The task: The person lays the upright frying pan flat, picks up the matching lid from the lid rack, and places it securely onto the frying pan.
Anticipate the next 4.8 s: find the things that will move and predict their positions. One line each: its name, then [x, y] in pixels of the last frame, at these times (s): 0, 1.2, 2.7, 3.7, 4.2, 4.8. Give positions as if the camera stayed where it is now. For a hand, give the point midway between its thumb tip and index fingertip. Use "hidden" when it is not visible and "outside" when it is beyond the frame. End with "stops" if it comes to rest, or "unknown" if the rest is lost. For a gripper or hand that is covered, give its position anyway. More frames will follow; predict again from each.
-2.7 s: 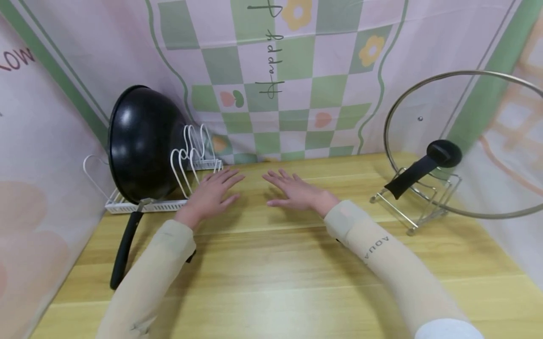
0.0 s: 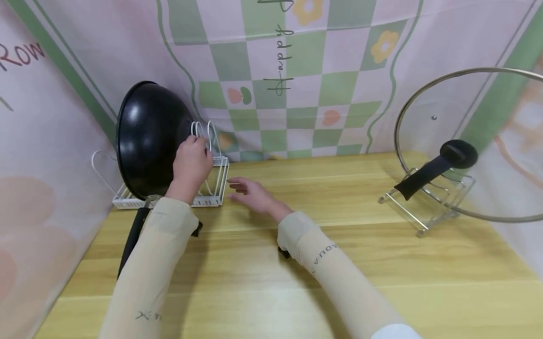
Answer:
right hand: [239, 187] [222, 192] [226, 195] [227, 197] stops

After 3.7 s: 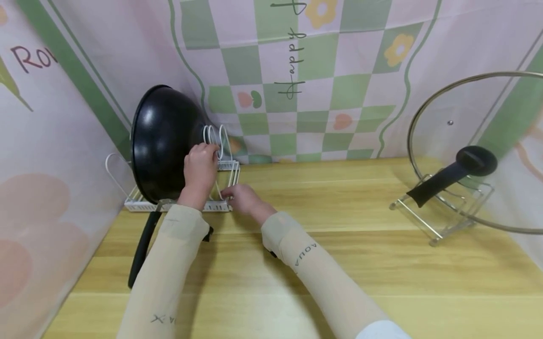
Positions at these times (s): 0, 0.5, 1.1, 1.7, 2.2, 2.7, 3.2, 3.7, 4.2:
black frying pan: [166, 147] [167, 148] [169, 147] [171, 148] [174, 149] [176, 149] [178, 150] [181, 151] [184, 152]
white wire pan rack: [180, 186] [181, 186] [182, 186] [183, 187] [185, 188] [186, 188] [187, 189] stops
left hand: [228, 150] [228, 150] [230, 149] [232, 150] [234, 151] [237, 150] [240, 151] [243, 151] [245, 149]
right hand: [235, 200] [237, 200] [238, 201] [241, 201] [243, 201] [245, 201] [248, 201] [250, 201] [252, 201]

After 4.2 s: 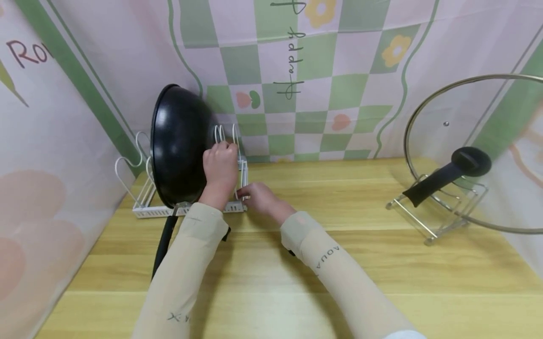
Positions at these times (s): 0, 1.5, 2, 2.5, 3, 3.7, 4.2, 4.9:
black frying pan: [182, 150] [189, 150] [190, 150] [190, 150] [193, 150] stops
left hand: [244, 148] [250, 149] [251, 149] [251, 151] [253, 150] [255, 148] stops
right hand: [250, 200] [256, 199] [258, 198] [258, 199] [260, 197] stops

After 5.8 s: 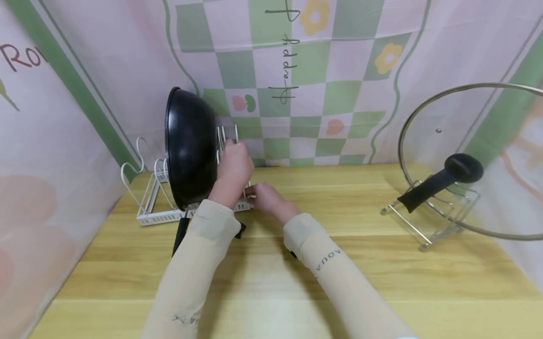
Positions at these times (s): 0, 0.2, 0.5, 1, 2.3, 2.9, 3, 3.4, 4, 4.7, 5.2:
black frying pan: [192, 153] [191, 152] [193, 152] [198, 152] [201, 152] stops
right hand: [256, 198] [256, 199] [258, 198] [261, 197] [264, 194] stops

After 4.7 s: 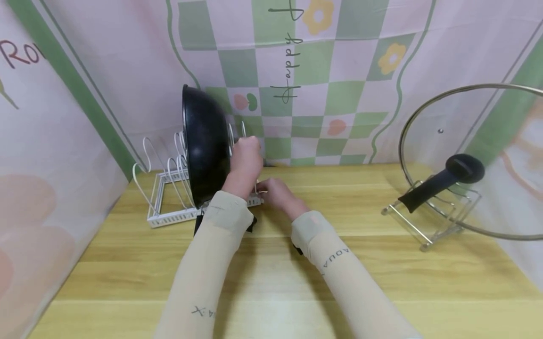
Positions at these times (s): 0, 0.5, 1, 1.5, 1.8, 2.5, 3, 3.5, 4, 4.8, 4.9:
left hand: [266, 153] [266, 150] [266, 153] [263, 154] [266, 154] [271, 156] [272, 157] [275, 161] [272, 174] [266, 199] [264, 202]
right hand: [267, 193] [267, 194] [267, 194] [268, 193] [272, 194] [270, 187] [270, 189] [268, 195] [267, 199] [260, 212] [259, 213]

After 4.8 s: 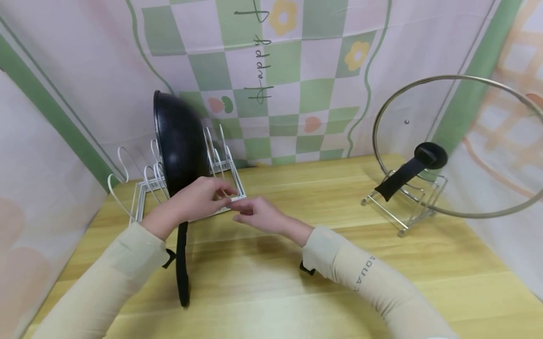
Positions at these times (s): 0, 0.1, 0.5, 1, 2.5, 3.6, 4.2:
left hand: [245, 199] [243, 202] [234, 211] [221, 220] [189, 232] [199, 235] [200, 234]
right hand: [241, 212] [239, 214] [234, 221] [229, 229] [222, 256] [199, 272] [194, 272]

